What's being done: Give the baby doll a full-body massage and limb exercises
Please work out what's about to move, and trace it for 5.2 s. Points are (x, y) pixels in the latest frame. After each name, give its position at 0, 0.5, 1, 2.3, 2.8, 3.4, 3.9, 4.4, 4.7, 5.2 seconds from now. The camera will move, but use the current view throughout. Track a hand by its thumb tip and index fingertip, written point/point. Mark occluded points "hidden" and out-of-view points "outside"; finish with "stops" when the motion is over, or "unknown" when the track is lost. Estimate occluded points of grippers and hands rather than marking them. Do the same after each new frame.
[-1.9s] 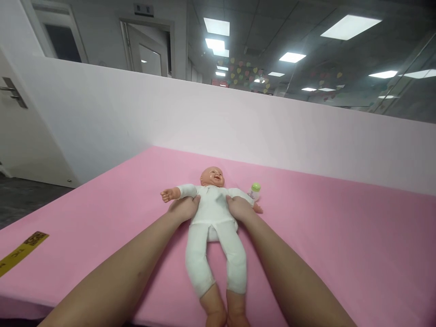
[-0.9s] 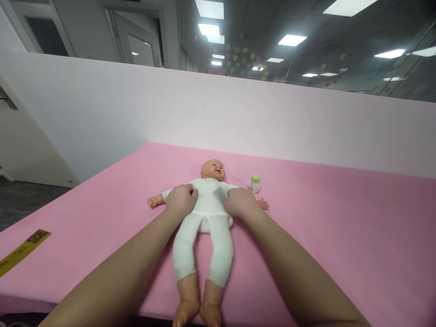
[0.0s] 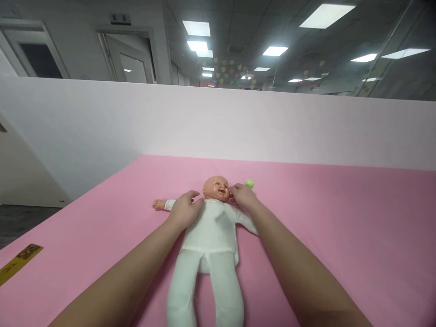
right hand: (228, 189)/(229, 193) (225, 179)/(223, 176) (223, 182)/(228, 178) (223, 183)/(226, 178) (228, 182)/(228, 180) (222, 183)/(227, 179) (226, 182)/(228, 178) stops

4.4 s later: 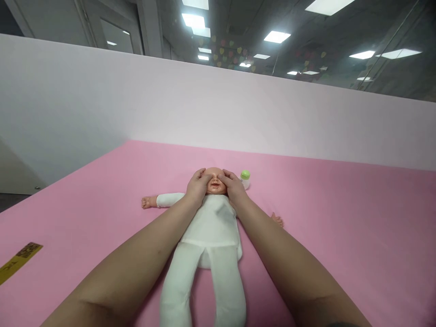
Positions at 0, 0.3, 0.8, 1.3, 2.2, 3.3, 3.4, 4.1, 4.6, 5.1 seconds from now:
right hand: (219, 175)/(223, 170) (219, 173)/(223, 172) (221, 177)/(223, 169) (219, 174)/(223, 171) (219, 177)/(224, 171) (216, 177)/(222, 172) (217, 175)/(221, 172) (217, 184)/(222, 169) (214, 184)/(224, 168) (219, 178)/(221, 169)

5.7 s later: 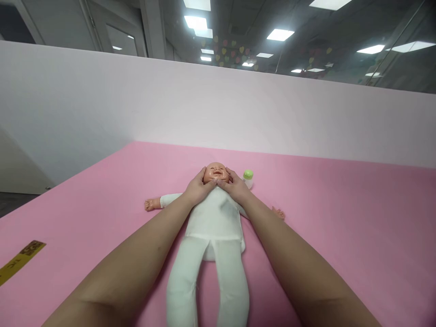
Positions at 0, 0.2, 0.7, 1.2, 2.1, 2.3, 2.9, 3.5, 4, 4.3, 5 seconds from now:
left hand: (216, 179)/(206, 167) (217, 180)/(206, 167) (213, 177)/(207, 167) (215, 178)/(206, 167) (207, 173)/(205, 167) (214, 179)/(204, 167) (216, 181)/(205, 167) (211, 175)/(205, 166) (211, 175)/(205, 167) (217, 180)/(204, 167) (207, 172)/(204, 167)

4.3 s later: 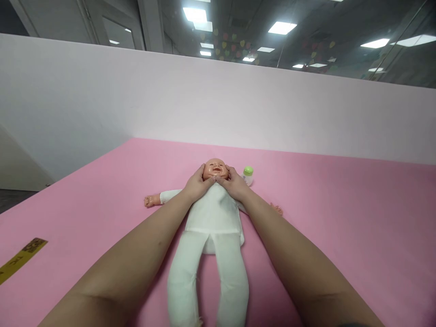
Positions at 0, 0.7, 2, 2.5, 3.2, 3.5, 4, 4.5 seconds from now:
left hand: (217, 177)/(204, 163) (207, 169)/(204, 164) (211, 170)/(205, 164) (214, 174)/(204, 163) (209, 169)/(210, 168) (214, 168)/(214, 163) (252, 172)/(249, 179) unknown
right hand: (216, 177)/(224, 166) (224, 170)/(220, 165) unknown

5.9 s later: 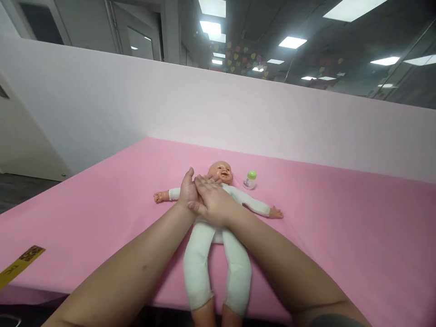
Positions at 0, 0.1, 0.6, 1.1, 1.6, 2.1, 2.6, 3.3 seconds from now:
left hand: (193, 167)/(214, 173) (186, 166)/(206, 171) (190, 167)/(210, 172) (182, 164)/(203, 166) (202, 170)/(217, 175) (206, 173)/(217, 176) (224, 185)/(227, 182) (235, 220)/(242, 205)
right hand: (185, 204)/(194, 178) (185, 208)/(195, 182) (183, 208)/(191, 181) (174, 231)/(184, 184) (217, 208)/(213, 201) (219, 240)/(211, 210) (230, 197)/(227, 187) (236, 192)/(231, 196)

